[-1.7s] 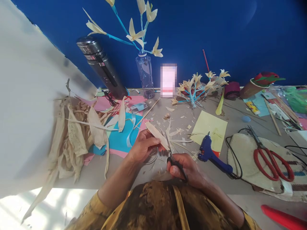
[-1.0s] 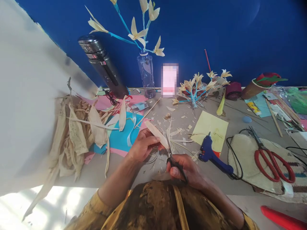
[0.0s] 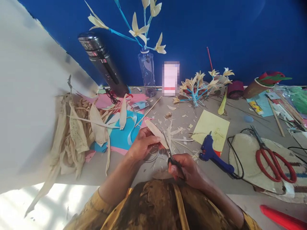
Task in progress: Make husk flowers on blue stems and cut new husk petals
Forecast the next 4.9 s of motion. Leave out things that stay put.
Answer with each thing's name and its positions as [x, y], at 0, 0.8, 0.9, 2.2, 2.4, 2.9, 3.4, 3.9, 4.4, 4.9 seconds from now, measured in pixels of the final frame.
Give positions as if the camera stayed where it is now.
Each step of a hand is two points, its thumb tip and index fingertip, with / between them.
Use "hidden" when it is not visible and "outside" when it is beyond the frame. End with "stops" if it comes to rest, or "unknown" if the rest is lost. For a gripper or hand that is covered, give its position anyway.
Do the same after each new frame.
black-handled scissors: [172, 158] [172, 158] [173, 158] [196, 140] [194, 137] [174, 151] [174, 152] [174, 152] stops
pointed corn husk petal: [156, 133] [156, 133] [156, 134] [177, 151] [171, 147] [167, 141] [168, 142] [167, 142] [166, 143] [161, 145]
left hand: [162, 140]/[162, 141] [159, 142]/[160, 142] [160, 142]/[161, 143] [176, 152]/[175, 151] [172, 147]/[169, 147] [170, 138]/[166, 139] [170, 139]/[165, 139] [170, 138]/[164, 139] [169, 139]/[163, 141] [166, 139]/[161, 140]
right hand: [167, 168]/[175, 177] [168, 168]/[178, 180] [171, 167]/[176, 180] [181, 151]/[181, 147] [182, 144]/[180, 144] [172, 157]/[170, 169] [167, 160]/[172, 170] [166, 160]/[172, 169] [167, 162]/[174, 172] [167, 163]/[178, 175]

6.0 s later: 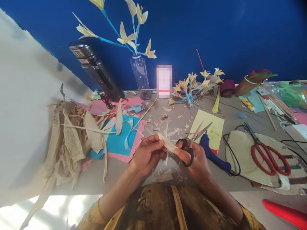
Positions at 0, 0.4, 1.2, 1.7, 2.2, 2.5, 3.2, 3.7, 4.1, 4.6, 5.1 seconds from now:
black-handled scissors: [190, 144] [180, 147] [169, 154] [170, 155] [178, 148] [188, 144] [172, 153] [172, 155] [186, 144] [188, 143] [194, 143]
pointed corn husk petal: [169, 144] [160, 132] [159, 132] [160, 134] [161, 136] [171, 150] [166, 135] [165, 138] [168, 143] [168, 146] [174, 146]
left hand: [167, 141]/[164, 144] [156, 132]/[153, 136] [163, 133]/[161, 137] [164, 138]/[161, 141] [166, 139]/[163, 140] [170, 147]/[167, 151] [167, 139]/[164, 143] [166, 141]/[163, 142] [167, 146]/[164, 148] [174, 148]/[171, 150] [169, 151]/[171, 147]
right hand: [175, 150]/[178, 151] [172, 155]/[170, 155] [161, 158]/[170, 173] [167, 162]/[171, 173] [167, 155]/[169, 156] [173, 152]/[176, 150] [170, 158]/[170, 171] [165, 160]/[175, 174] [174, 151]/[174, 151] [174, 148]/[177, 145] [179, 145]/[182, 144]

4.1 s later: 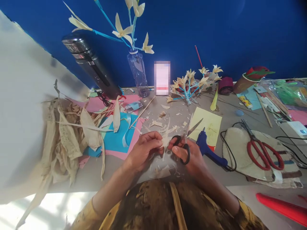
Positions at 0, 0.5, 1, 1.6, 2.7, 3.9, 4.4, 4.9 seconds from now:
black-handled scissors: [184, 141] [186, 140] [191, 140] [192, 134] [182, 127] [182, 130] [183, 129] [169, 138]
pointed corn husk petal: [166, 141] [166, 143] [171, 143] [171, 136] [166, 126] [167, 137] [167, 129] [155, 115]
left hand: [164, 143]/[162, 145] [171, 145]/[169, 147] [166, 147]/[168, 144] [168, 137]/[170, 136] [171, 129]/[166, 133] [168, 132]/[165, 137] [170, 133]/[170, 135] [157, 120]/[154, 123]
right hand: [171, 148]/[171, 148] [171, 145]/[174, 142] [176, 142]/[179, 141] [177, 136]/[180, 135] [168, 130]/[172, 129] [165, 137]/[171, 138] [168, 133]/[173, 133] [158, 146]/[163, 146]

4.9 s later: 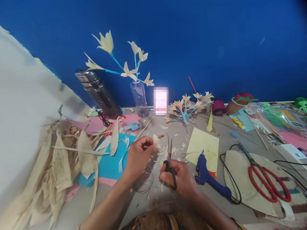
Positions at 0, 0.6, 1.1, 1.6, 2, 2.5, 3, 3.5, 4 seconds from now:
black-handled scissors: [169, 164] [165, 168] [178, 158] [188, 156] [169, 162] [169, 163] [185, 154] [185, 155] [169, 164]
pointed corn husk petal: [155, 139] [162, 124] [165, 140] [173, 151] [164, 143] [163, 143] [169, 147] [170, 154] [163, 146]
left hand: [157, 144]/[154, 147] [164, 128]/[160, 129] [167, 143]/[161, 144] [175, 154]/[168, 156] [165, 146]/[161, 149] [164, 145]/[161, 149] [169, 151]/[165, 153] [176, 157]/[176, 154] [164, 149]/[161, 152]
right hand: [158, 175]/[163, 174] [158, 183]/[161, 181] [165, 164]/[169, 162] [173, 157]/[177, 156] [164, 168]/[165, 178] [159, 171]/[168, 180] [171, 158]/[173, 156] [177, 159]/[177, 161] [162, 171]/[165, 175]

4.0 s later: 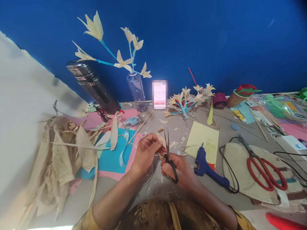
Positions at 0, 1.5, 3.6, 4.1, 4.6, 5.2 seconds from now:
black-handled scissors: [168, 158] [184, 148] [173, 155] [175, 159] [178, 154] [180, 148]
pointed corn husk petal: [162, 140] [166, 148] hidden hidden hidden hidden
left hand: [163, 143]/[160, 146] [172, 149]/[169, 151] [172, 228]/[174, 228] unknown
right hand: [161, 164]/[164, 168] [176, 152]/[171, 154] [166, 161]/[168, 169] [164, 166]/[168, 176] unknown

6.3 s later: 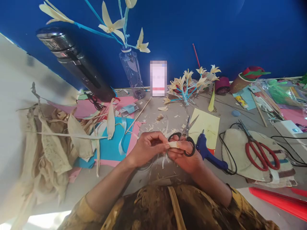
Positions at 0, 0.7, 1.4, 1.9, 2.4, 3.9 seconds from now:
small rectangular corn husk piece: [173, 144] [169, 141] [165, 147] [171, 147] [168, 144] [168, 149]
left hand: [172, 146]/[167, 148] [171, 146]/[168, 140] [166, 146]/[165, 149] [169, 149]/[165, 152] [170, 143]/[164, 148] [167, 148]/[163, 151]
right hand: [176, 143]/[176, 140] [173, 140]/[175, 139] [180, 142]/[178, 143] [173, 148]/[173, 149] [174, 144]/[173, 141] [178, 147]/[175, 143]

